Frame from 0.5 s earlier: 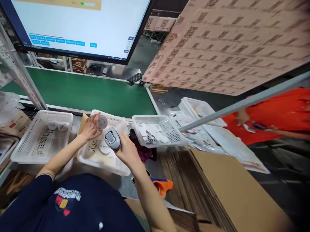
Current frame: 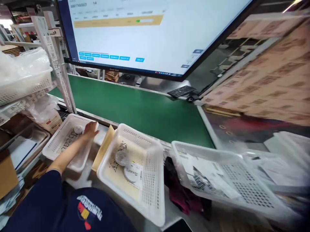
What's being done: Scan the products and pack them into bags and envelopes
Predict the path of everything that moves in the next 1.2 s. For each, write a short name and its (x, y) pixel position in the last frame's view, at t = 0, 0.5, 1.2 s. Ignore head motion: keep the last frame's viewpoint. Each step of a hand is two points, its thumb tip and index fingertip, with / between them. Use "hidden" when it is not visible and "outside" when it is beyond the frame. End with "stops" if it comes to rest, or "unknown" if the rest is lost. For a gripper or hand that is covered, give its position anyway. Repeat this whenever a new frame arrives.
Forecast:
gray handheld barcode scanner: (145, 172) (152, 179) (174, 214)
small round white jar: (94, 129) (101, 123) (127, 174)
left hand: (101, 133)/(98, 125) (100, 121)/(105, 123) (95, 131)/(96, 127)

